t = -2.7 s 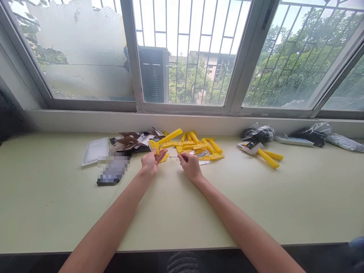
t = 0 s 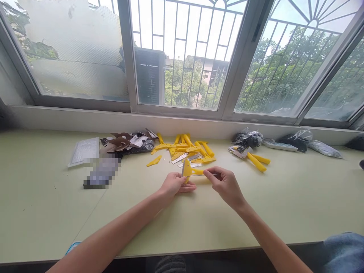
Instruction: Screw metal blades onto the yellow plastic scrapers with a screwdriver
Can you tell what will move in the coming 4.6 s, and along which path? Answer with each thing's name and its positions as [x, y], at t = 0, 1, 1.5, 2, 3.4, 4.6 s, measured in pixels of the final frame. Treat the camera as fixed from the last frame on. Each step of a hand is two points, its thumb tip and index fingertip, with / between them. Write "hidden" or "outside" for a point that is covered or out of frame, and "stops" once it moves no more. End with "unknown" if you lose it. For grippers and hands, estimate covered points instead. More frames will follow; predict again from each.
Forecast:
small screwdriver: [207, 174] [205, 178] [201, 179] [198, 183] [201, 185] [188, 170]
yellow scraper with blade: [195, 172] [195, 173] [197, 173] [202, 173] [203, 171] [186, 153]
left hand: [187, 177]/[188, 180] [189, 177]/[188, 180] [190, 177]/[187, 179] [192, 176]/[187, 178] [190, 174]/[188, 178] [176, 160]/[175, 162]
right hand: [203, 171]/[204, 176] [202, 176]/[203, 179] [202, 176]/[205, 187] [198, 182]/[207, 196] [204, 190]/[208, 201] [188, 175]/[190, 174]

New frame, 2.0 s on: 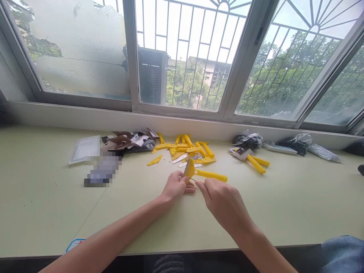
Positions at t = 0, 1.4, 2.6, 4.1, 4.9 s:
small screwdriver: [198, 183] [201, 185] [188, 170] stops
yellow scraper with blade: [202, 174] [203, 171] [186, 153] [188, 148] [194, 147]
left hand: [192, 176]/[187, 178] [191, 174]/[188, 178] [176, 160]/[176, 162] [178, 157]/[174, 161] [182, 159]/[175, 163]
right hand: [199, 182]/[207, 196] [204, 190]/[208, 201] [188, 175]/[190, 174] [184, 175]/[186, 174] [186, 172]/[185, 173]

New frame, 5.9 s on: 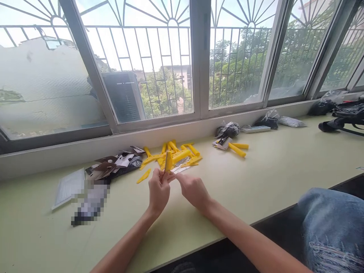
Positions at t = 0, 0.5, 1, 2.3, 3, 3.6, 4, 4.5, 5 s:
small screwdriver: [174, 175] [175, 175] [221, 163] [204, 173] [210, 167] [238, 162] [237, 164] [206, 170] [205, 171]
yellow scraper with blade: [176, 159] [178, 158] [189, 168] [214, 208] [217, 202] [203, 175] [201, 177] [177, 197] [180, 200]
folded cardboard sleeve: hidden hidden hidden [127, 158] [134, 156] [190, 187] [191, 185] [188, 180] [196, 183]
left hand: [168, 172]/[167, 176] [167, 169]/[162, 174] [171, 175]/[167, 174] [127, 158]/[121, 156] [133, 160]/[134, 162] [176, 192]/[185, 192] [177, 195]/[187, 193] [174, 183]/[178, 183] [187, 177]/[188, 176]
right hand: [173, 180]/[173, 181] [177, 174]/[172, 181] [217, 165]/[217, 168] [200, 175]/[204, 181] [205, 169]/[211, 178] [221, 160]/[219, 164] [219, 162]/[217, 164] [197, 179]/[196, 184] unknown

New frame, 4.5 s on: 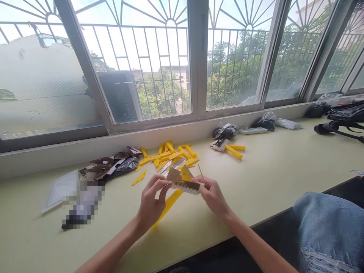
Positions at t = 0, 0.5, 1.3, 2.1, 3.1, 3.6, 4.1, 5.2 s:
small screwdriver: [201, 172] [201, 173] [200, 174] hidden [177, 175] hidden hidden hidden
yellow scraper with blade: [172, 199] [176, 203] [182, 216] [219, 154] [217, 152] stops
folded cardboard sleeve: [183, 183] [191, 186] [191, 186] [232, 160] stops
yellow clamp plate: [139, 177] [139, 177] [139, 177] [139, 177] [142, 173] [142, 174] [141, 172] [157, 169]
yellow scraper handle: [187, 155] [187, 155] [187, 155] [187, 155] [187, 155] [187, 155] [187, 158] [208, 170]
left hand: [168, 186]/[173, 187] [182, 179]/[183, 178] [189, 204]/[180, 208] [186, 194]/[186, 198] [148, 179]/[143, 176] [142, 178]/[144, 182] [140, 176]/[140, 180] [159, 174]/[160, 177]

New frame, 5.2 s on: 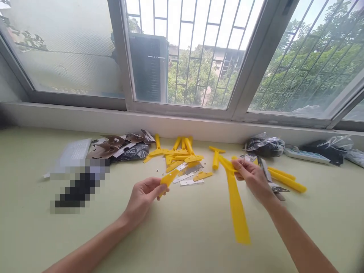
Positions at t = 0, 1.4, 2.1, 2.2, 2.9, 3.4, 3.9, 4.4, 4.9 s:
small screwdriver: hidden hidden [194, 218] [194, 218] [192, 225] [191, 225] [190, 226] [198, 216] [208, 226]
yellow clamp plate: [168, 180] [193, 183] [173, 172] [171, 171] [185, 179] [187, 181] [187, 183] [187, 181] [197, 206]
yellow scraper handle: [235, 199] hidden [197, 207] [196, 206] [193, 213] [193, 213] [193, 213] [201, 202] [215, 208]
left hand: [168, 184]/[168, 185] [188, 188]/[186, 195] [169, 171]/[168, 174] [168, 169]/[168, 173] [186, 187]/[186, 188] [185, 184]/[184, 190] [185, 185]/[182, 194] [186, 189]/[187, 195] [195, 225]/[200, 229]

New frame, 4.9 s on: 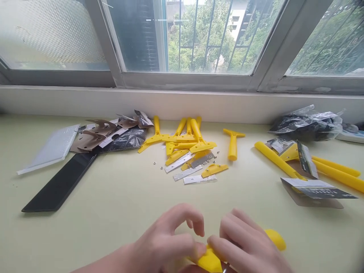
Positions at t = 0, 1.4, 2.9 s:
small screwdriver: [225, 268] [209, 261] outside
yellow clamp plate: [208, 259] [203, 243] [207, 264]
yellow scraper handle: [242, 250] [239, 239] [243, 248]
metal blade: [187, 173] [187, 168] [193, 272]
left hand: [203, 272]/outside [174, 176]/[173, 183] outside
right hand: [221, 243]/[227, 267] [209, 246]/[227, 254] [216, 263]/[223, 267]

